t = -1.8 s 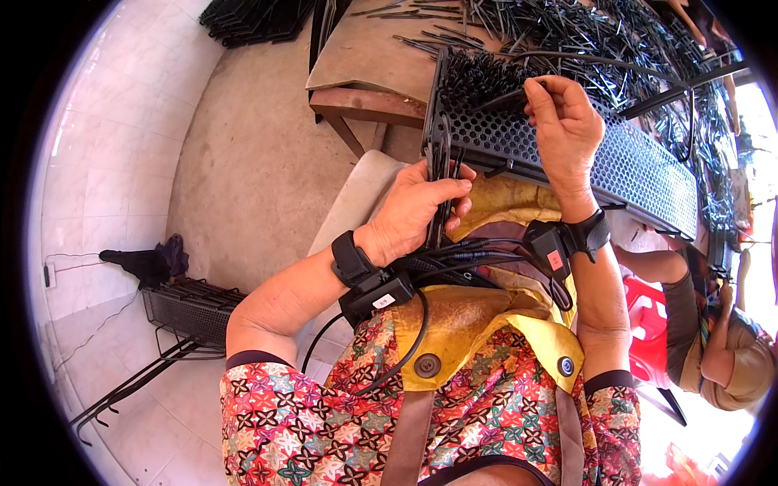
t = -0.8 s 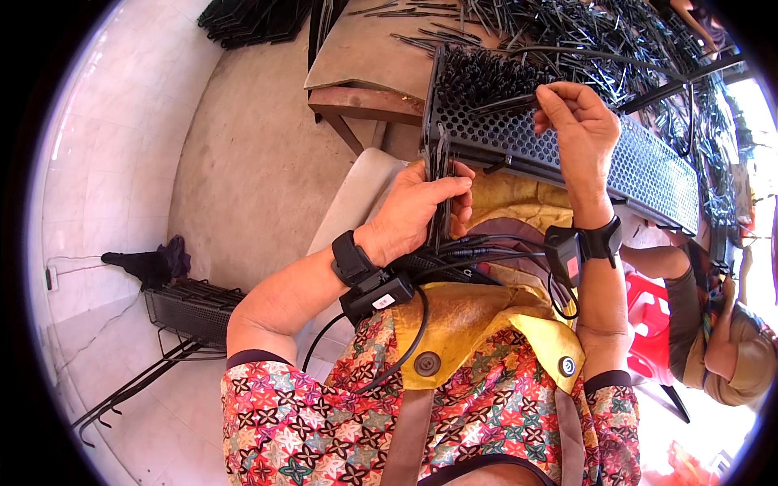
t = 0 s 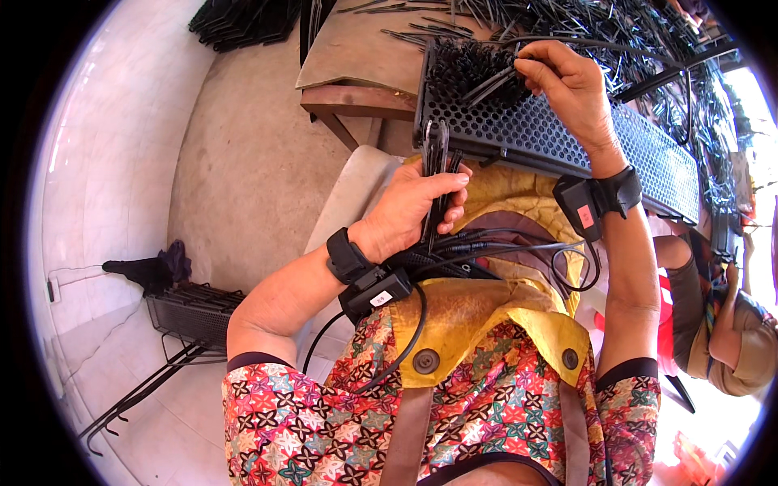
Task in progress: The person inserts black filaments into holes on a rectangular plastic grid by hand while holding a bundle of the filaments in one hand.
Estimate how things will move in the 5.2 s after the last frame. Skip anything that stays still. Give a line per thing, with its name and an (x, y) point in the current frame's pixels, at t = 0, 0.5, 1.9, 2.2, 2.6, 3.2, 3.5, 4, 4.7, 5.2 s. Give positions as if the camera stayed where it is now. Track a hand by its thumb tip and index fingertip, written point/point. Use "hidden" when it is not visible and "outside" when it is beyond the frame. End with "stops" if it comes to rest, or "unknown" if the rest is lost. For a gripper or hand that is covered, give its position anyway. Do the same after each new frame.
black filament: hidden hidden hidden hidden (457, 167) (495, 150) (517, 82) hidden hidden hidden
left hand: (463, 176)/(466, 175) (458, 174)/(459, 175) (452, 171)/(452, 174) (452, 175)/(448, 171) (452, 175)/(451, 171) (454, 169)/(457, 168) (457, 174)/(455, 174) (463, 174)/(459, 171) (448, 161)/(459, 158) (454, 165)/(458, 160)
right hand: (519, 64)/(517, 57) (504, 55)/(505, 43) (472, 78)/(480, 78) (456, 74)/(472, 75) (473, 138)/(483, 127) (525, 124)/(527, 122) (538, 74)/(549, 69) (504, 99)/(515, 85) (536, 77)/(547, 66) (503, 104)/(492, 81)

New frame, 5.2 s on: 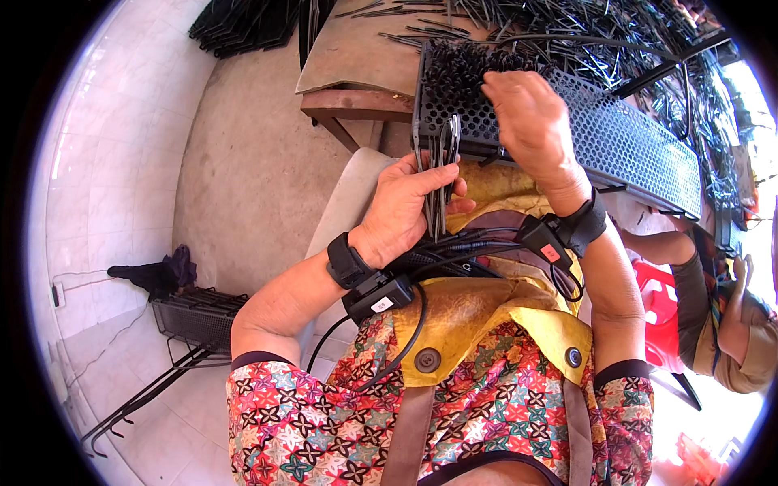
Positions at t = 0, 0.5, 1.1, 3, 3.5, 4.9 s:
small bundle of black filaments: (438, 177) (447, 182) (441, 179) (441, 169) (447, 177) (451, 194)
black filament: hidden (472, 170) (513, 91) hidden hidden hidden
left hand: (452, 166)/(457, 161) (463, 174)/(469, 170) (454, 162)/(466, 168) (456, 160)/(473, 162) (463, 172)/(477, 175) (466, 187)/(479, 193)
right hand: (500, 104)/(488, 81) (481, 139)/(483, 135) (518, 85)/(528, 74) (470, 111)/(473, 114) (483, 104)/(485, 102) (466, 91)/(459, 77)

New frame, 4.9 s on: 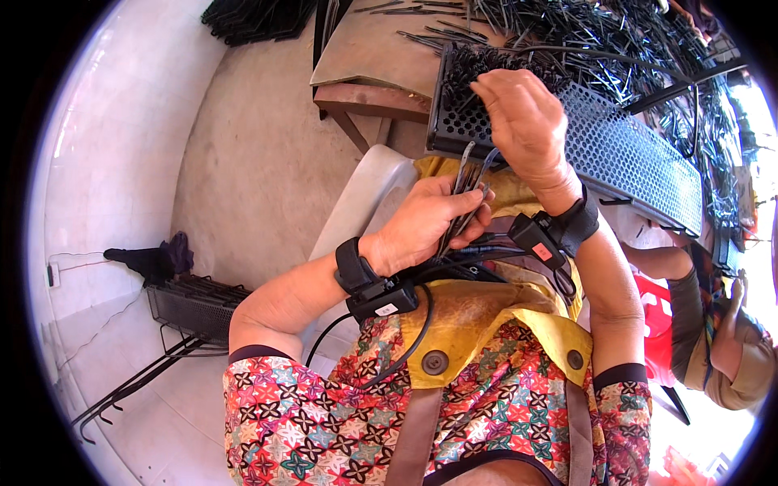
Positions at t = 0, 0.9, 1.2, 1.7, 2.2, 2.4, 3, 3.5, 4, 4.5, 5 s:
small bundle of black filaments: (463, 197) (451, 187) (452, 190) (449, 184) (443, 185) (446, 185) (440, 185) (437, 191) (442, 189) (443, 190) (452, 188)
black filament: hidden hidden hidden (471, 187) (505, 82) hidden hidden hidden hidden hidden hidden
black filament: hidden hidden hidden hidden hidden hidden (461, 182) (473, 92) hidden hidden hidden
black filament: hidden hidden hidden hidden hidden hidden hidden hidden (457, 174) (483, 102) hidden
left hand: (479, 191)/(490, 198) (468, 178)/(480, 173) (468, 175)/(480, 169) (465, 170)/(478, 169) (453, 164)/(465, 165) (455, 165)/(468, 165) (454, 161)/(471, 164) (450, 174)/(460, 177) (459, 177)/(470, 178) (457, 175)/(472, 172) (464, 182)/(481, 179)
right hand: (486, 96)/(482, 82) (528, 77)/(533, 71) (489, 103)/(482, 87) (487, 148)/(488, 138) (519, 91)/(519, 71) (505, 110)/(498, 83) (477, 148)/(479, 127) (485, 96)/(483, 79) (461, 155)/(465, 138) (500, 87)/(508, 73) (484, 113)/(472, 92)

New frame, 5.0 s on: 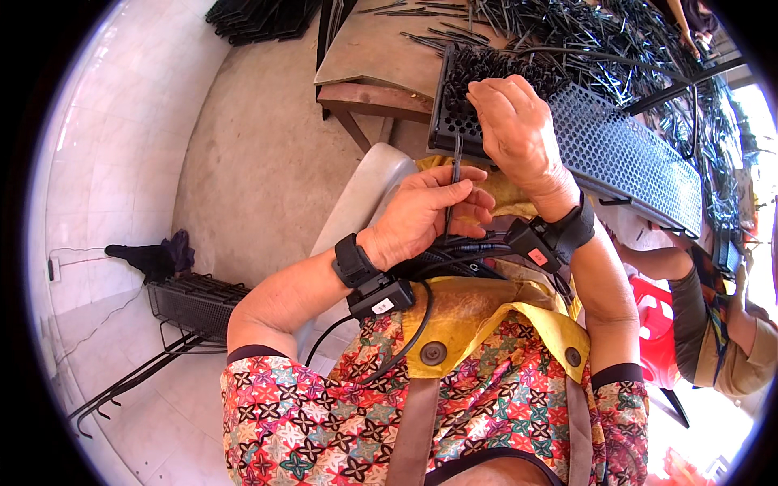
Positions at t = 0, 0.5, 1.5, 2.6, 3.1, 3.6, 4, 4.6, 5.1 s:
small bundle of black filaments: (453, 186) (455, 207) (454, 207) hidden hidden hidden hidden hidden hidden
left hand: (465, 180)/(482, 178) (477, 194)/(488, 192) (467, 188)/(483, 183) (472, 188)/(482, 181) (469, 191)/(481, 182) (447, 104)/(459, 102) (572, 33)/(577, 27) (580, 96)/(596, 81) (489, 51)/(518, 42)
right hand: (485, 112)/(473, 91) (476, 136)/(483, 125) (500, 114)/(496, 97) (499, 119)/(492, 94) (474, 102)/(480, 95) (542, 220)/(548, 210) (557, 237)/(558, 231) (559, 243)/(562, 229) (560, 245)/(564, 234)

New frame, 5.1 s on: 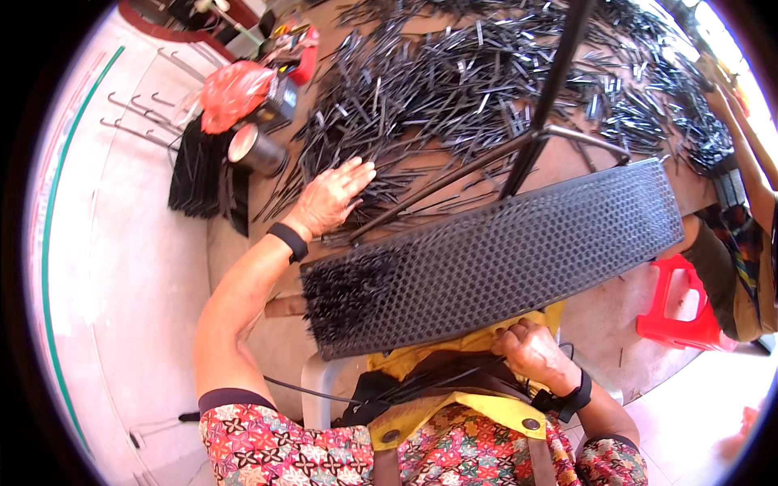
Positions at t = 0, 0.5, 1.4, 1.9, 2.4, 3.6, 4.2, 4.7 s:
left hand: (358, 205)/(376, 176) (374, 204)/(351, 143) (365, 197)/(359, 154) (363, 198)/(354, 178) (358, 194)/(358, 176) (356, 165)/(352, 135) (378, 192)/(388, 173) (365, 181)/(366, 164)
right hand: (507, 352)/(505, 343) (507, 351)/(507, 348) (509, 350)/(506, 344) (504, 362)/(499, 355) (483, 348)/(481, 345) (482, 342)/(483, 335) stops

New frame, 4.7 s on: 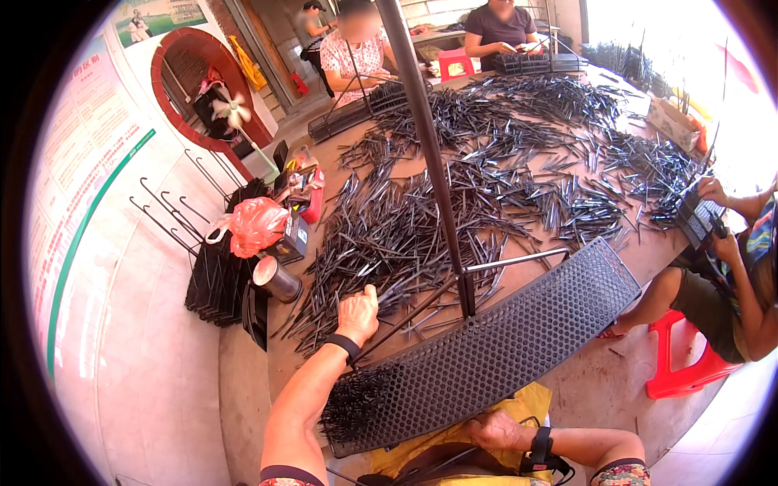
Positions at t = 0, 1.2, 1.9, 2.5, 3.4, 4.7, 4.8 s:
large bundle of black filaments: hidden (373, 265) (344, 249) (351, 271) (325, 268) (307, 272) (306, 273)
left hand: (365, 308)/(366, 294) (362, 279)/(359, 270) (334, 269)/(328, 261) (340, 289)/(338, 277) (338, 257)/(338, 257) (307, 252)/(307, 254) (307, 252)/(307, 254)
right hand: (473, 434)/(476, 430) (475, 431)/(477, 428) (432, 383)/(415, 364) (382, 311)/(380, 307) (357, 256)/(358, 269) (335, 263)/(347, 278) (331, 268)/(344, 282)

